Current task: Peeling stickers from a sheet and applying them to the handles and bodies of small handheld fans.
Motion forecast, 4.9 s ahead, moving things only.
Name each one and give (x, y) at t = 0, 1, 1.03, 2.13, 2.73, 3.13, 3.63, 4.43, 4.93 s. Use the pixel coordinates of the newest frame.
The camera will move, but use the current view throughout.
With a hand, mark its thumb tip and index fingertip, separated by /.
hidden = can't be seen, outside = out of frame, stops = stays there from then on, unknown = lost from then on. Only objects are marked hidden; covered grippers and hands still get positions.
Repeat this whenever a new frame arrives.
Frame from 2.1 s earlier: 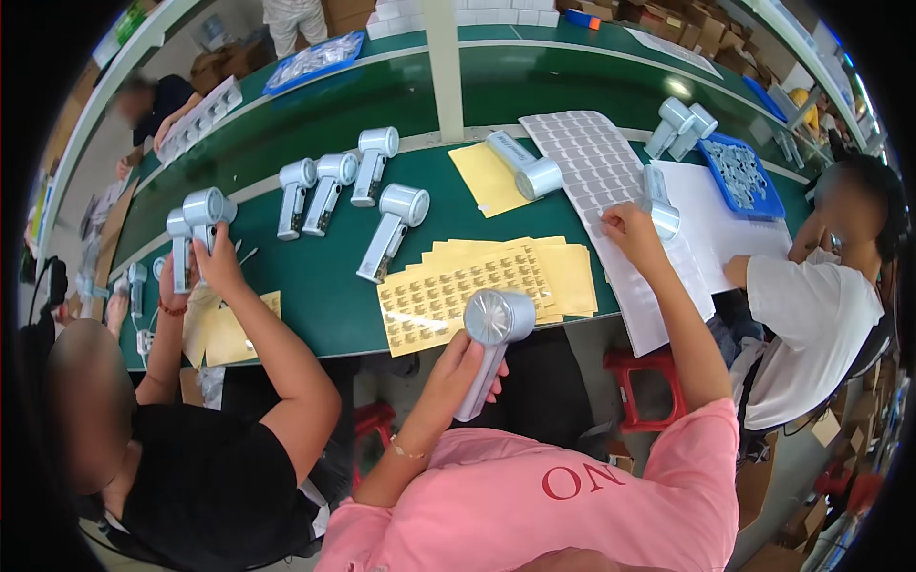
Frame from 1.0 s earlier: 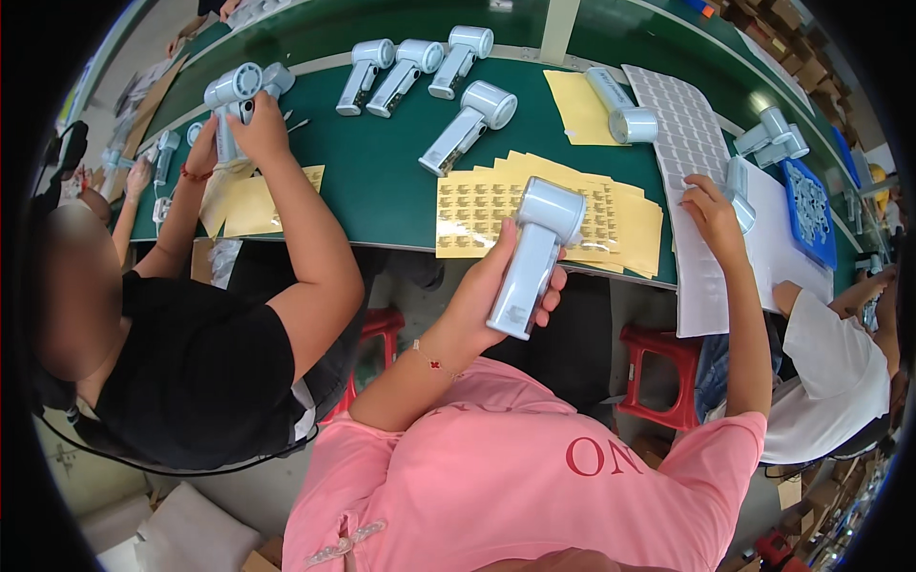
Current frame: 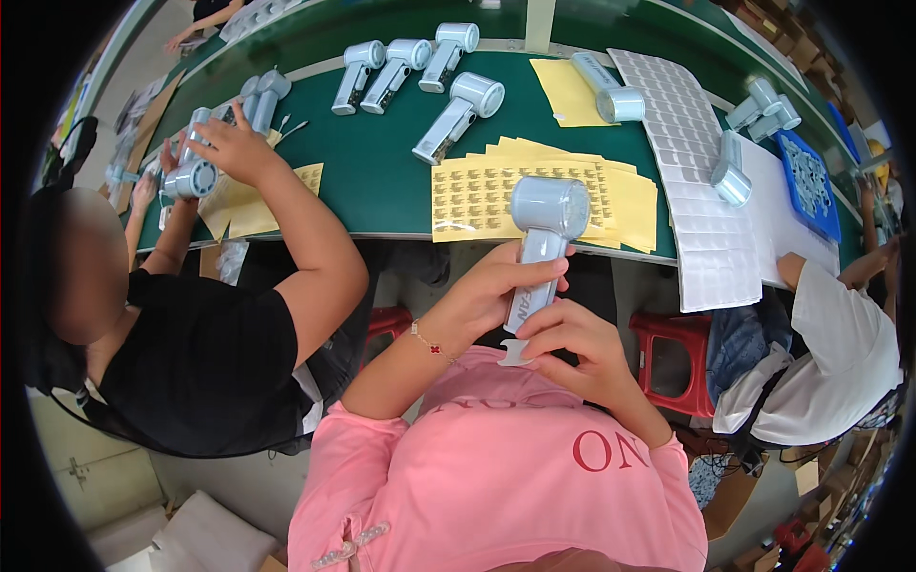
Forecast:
light blue handheld fan: (541, 250) (557, 230) (557, 231) (564, 234) (565, 235) (563, 235) (556, 227) (547, 207) (590, 193)
small grey sticker: (514, 353) (558, 311) (558, 311) (570, 311) (571, 309) (572, 306) (574, 305) (547, 285) (564, 263)
left hand: (553, 247)/(568, 253) (549, 197)/(581, 220) (550, 197)/(582, 220) (555, 199)/(589, 219) (557, 202)/(588, 219) (556, 203)/(586, 220) (542, 203)/(576, 219) (526, 178)/(559, 191) (559, 163)/(594, 176)
right hand: (534, 359)/(530, 351) (564, 323)/(572, 307) (564, 323)/(572, 307) (575, 321)/(581, 308) (577, 318)/(586, 307) (576, 316)/(584, 305) (572, 309)/(621, 282) (525, 289)/(569, 236) (575, 272)/(588, 210)

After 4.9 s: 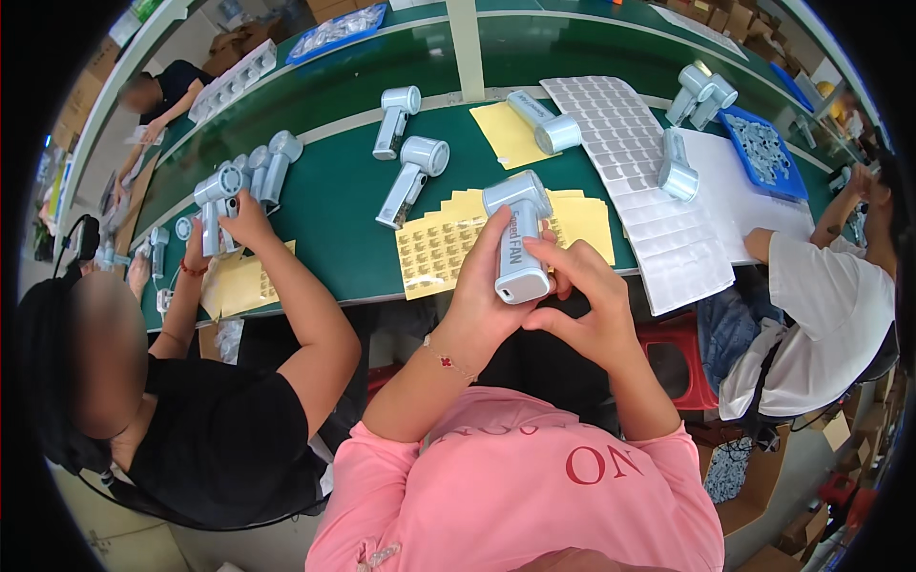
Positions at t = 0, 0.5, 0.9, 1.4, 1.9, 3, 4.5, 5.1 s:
light blue handheld fan: (520, 236) (488, 141) (474, 137) (456, 140) stops
light blue handheld fan: (542, 122) (542, 122) (540, 121) (561, 167) (561, 257) (510, 242) (467, 184) (483, 191)
left hand: (501, 209)/(538, 213) (503, 149)/(483, 150) (489, 152)/(459, 146) (537, 170)/(533, 154) (590, 279)/(576, 221) (498, 223)/(539, 238) (485, 183)/(462, 176) (493, 190)/(479, 187)
right hand: (532, 305)/(530, 248) (613, 215)/(610, 183) (542, 150)/(561, 105) (584, 217)/(599, 165) (545, 314)/(597, 234) (616, 171)/(611, 164) (618, 173)/(614, 170) (634, 167)/(632, 164)

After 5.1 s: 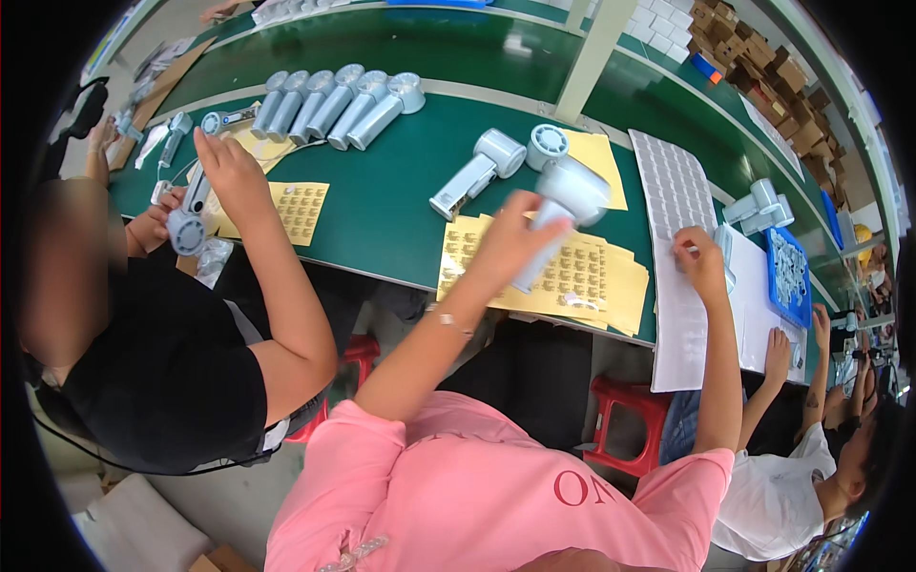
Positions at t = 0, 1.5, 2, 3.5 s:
light blue handheld fan: (545, 150) (545, 150) (510, 150) (518, 150)
light blue handheld fan: (555, 219) (454, 281) (439, 272) (547, 265)
small grey sticker: hidden (537, 180) hidden (578, 393)
left hand: (564, 222)/(546, 210) (429, 266)/(466, 269) (412, 260)/(449, 262) (566, 275)/(561, 263)
right hand: (681, 247)/(682, 244) (542, 181)/(545, 177) (509, 131)/(508, 128) (590, 392)/(599, 388)

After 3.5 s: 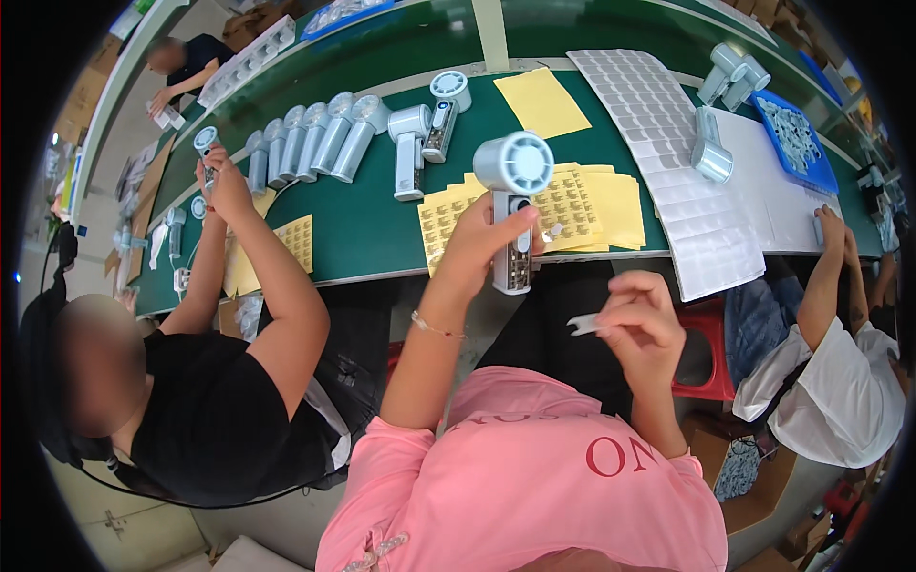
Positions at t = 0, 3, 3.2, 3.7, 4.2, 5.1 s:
light blue handheld fan: (512, 209) (534, 234) (534, 233) (532, 234) (528, 244) (564, 114)
light blue handheld fan: hidden (672, 121) (672, 121) (672, 121) (672, 121) (684, 107)
small grey sticker: (584, 325) (547, 308) (547, 305) (556, 305) (545, 313) hidden
left hand: (530, 211)/(531, 202) (509, 191)/(566, 207) (508, 191)/(566, 207) (508, 195)/(560, 209) (504, 202)/(559, 220) (576, 140)/(548, 112)
right hand: (598, 321)/(603, 313) (559, 312)/(560, 298) (558, 311)/(558, 297) (556, 309)/(581, 278) (554, 313)/(561, 285) (653, 146)/(650, 101)

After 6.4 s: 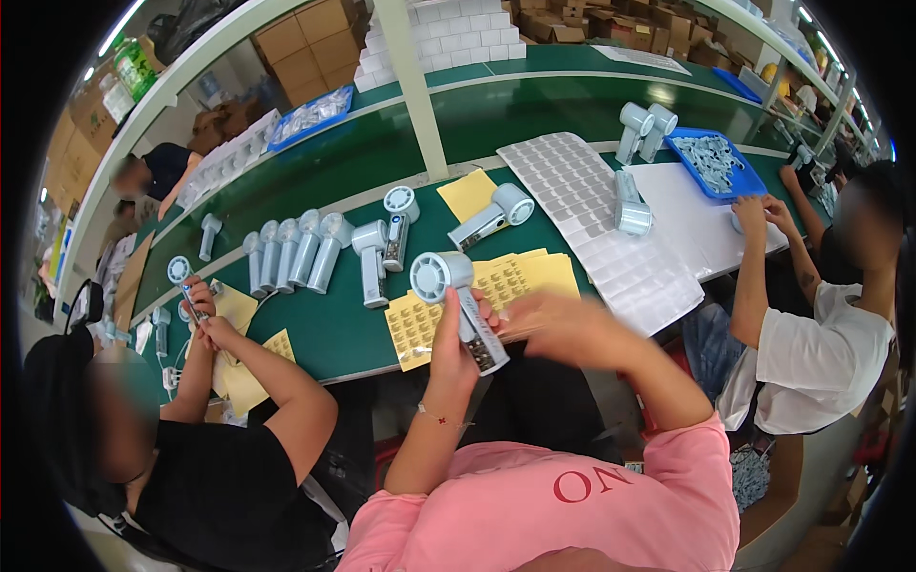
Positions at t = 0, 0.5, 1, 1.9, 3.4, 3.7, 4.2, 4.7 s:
light blue handheld fan: (461, 307) (443, 306) (425, 314) (432, 311) (428, 323) stops
left hand: (443, 288)/(479, 294) (439, 285)/(477, 294) (434, 284)/(467, 292) (437, 278)/(472, 286) (426, 290)/(460, 291) (430, 291)/(463, 295) (434, 292)/(469, 293) unknown
right hand: (532, 348)/(512, 333) (598, 228)/(603, 219) (595, 224)/(609, 215) (616, 232)/(608, 226) (496, 374)/(494, 361) stops

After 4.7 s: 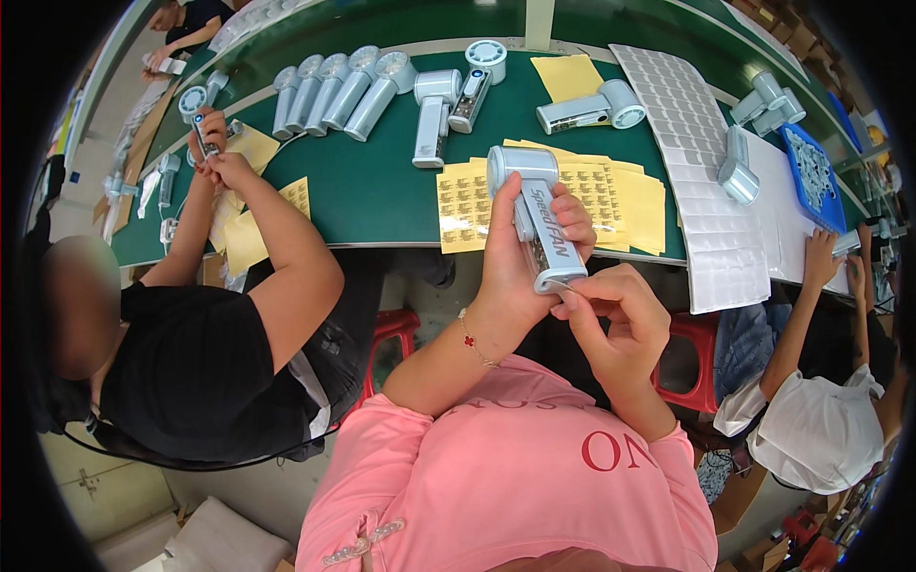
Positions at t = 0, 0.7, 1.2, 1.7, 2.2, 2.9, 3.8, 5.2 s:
light blue handheld fan: (541, 216) (545, 220) (549, 228) (562, 139) (605, 130) (602, 139) stops
light blue handheld fan: (737, 164) (737, 164) (737, 164) (737, 164) (737, 164) (729, 162) (566, 194) (545, 193)
right hand: (568, 295)/(576, 285) (562, 293)/(589, 282) (592, 280)/(575, 262) (575, 233)/(584, 184) (628, 161)/(624, 127) (721, 151)/(736, 143) (702, 163)/(701, 153) (699, 164)/(698, 156)

